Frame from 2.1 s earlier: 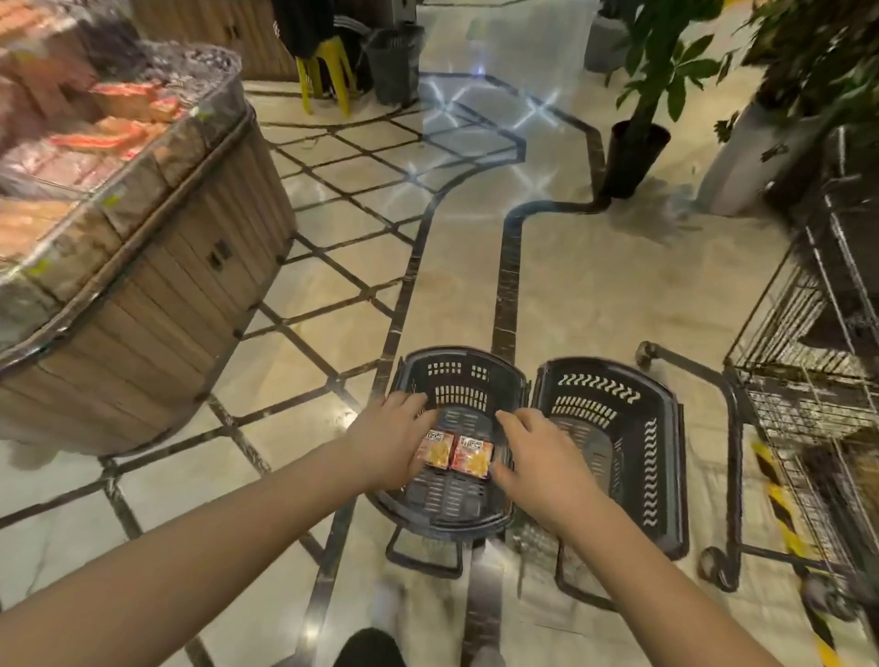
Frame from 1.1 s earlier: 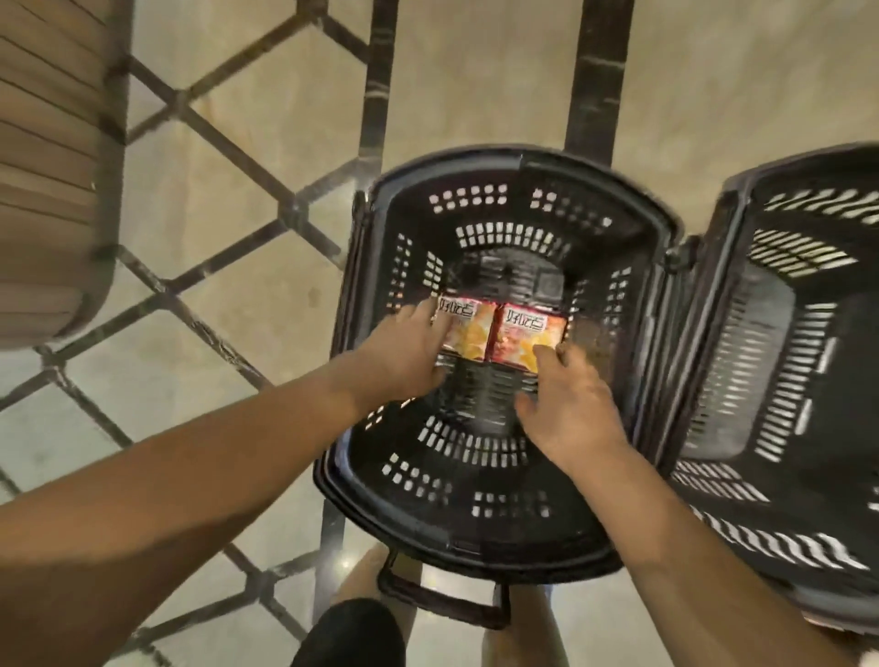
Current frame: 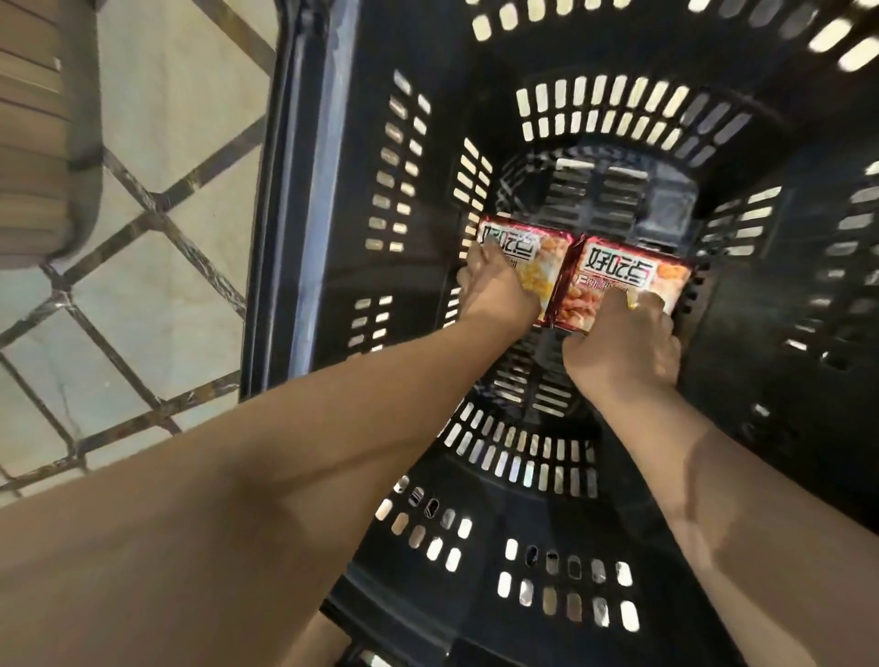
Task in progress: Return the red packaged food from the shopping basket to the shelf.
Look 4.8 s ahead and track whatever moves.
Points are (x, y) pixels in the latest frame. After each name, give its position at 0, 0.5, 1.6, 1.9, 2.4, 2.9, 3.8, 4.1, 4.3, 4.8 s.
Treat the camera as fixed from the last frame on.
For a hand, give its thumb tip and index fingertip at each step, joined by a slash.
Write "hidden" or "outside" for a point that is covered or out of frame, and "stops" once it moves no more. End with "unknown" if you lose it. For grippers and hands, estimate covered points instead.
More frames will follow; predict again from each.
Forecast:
red cracker packet: (522, 268) (530, 282) (504, 310) (453, 291) hidden hidden hidden hidden hidden hidden
red cracker packet: (621, 289) (629, 297) (589, 309) (751, 277) hidden hidden hidden hidden hidden hidden
left hand: (527, 297)/(485, 238) (518, 276)/(477, 247) (506, 318)/(473, 294) (399, 259)/(366, 202) unknown
right hand: (571, 331)/(611, 302) (585, 325)/(672, 307) (605, 327)/(636, 327) outside unknown

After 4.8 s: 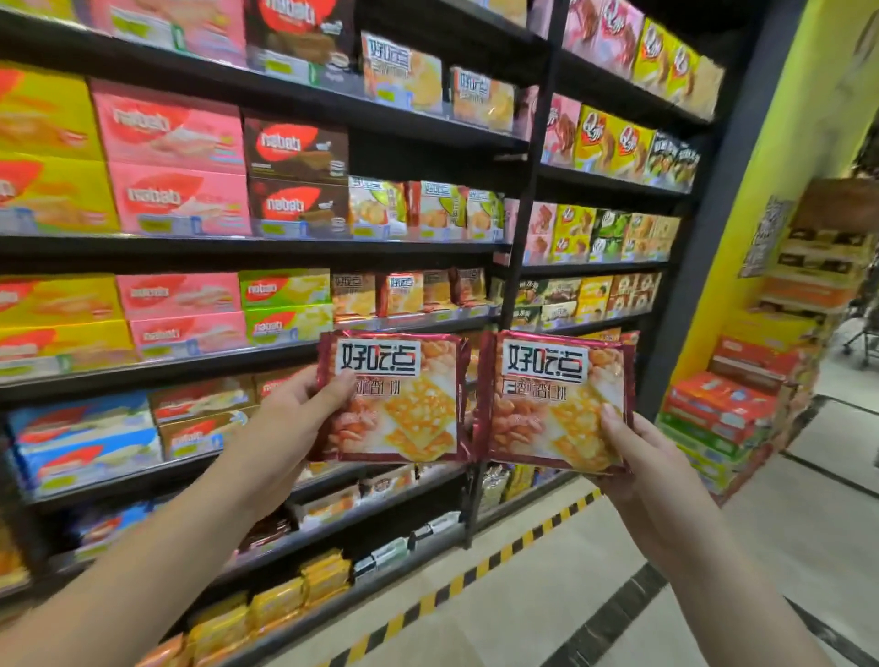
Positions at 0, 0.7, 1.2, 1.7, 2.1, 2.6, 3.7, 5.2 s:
red cracker packet: (393, 397) (474, 317) (444, 296) (434, 289) (435, 292) (439, 292) (480, 284) (480, 285)
red cracker packet: (556, 403) (559, 303) (500, 284) (479, 279) (453, 279) (451, 285) (468, 272) (468, 272)
left hand: (358, 372)/(371, 369) (461, 304)/(458, 304) (436, 286)/(431, 286) (427, 279)/(420, 282) (427, 283)/(421, 284) (431, 283)/(423, 285) (470, 279)/(467, 278) (483, 302)/(468, 282)
right hand: (601, 411)/(582, 399) (569, 311)/(559, 309) (508, 291)/(499, 292) (483, 284)/(477, 283) (455, 282)/(454, 280) (452, 290)/(455, 290) (492, 283)/(491, 277) (487, 296)/(493, 279)

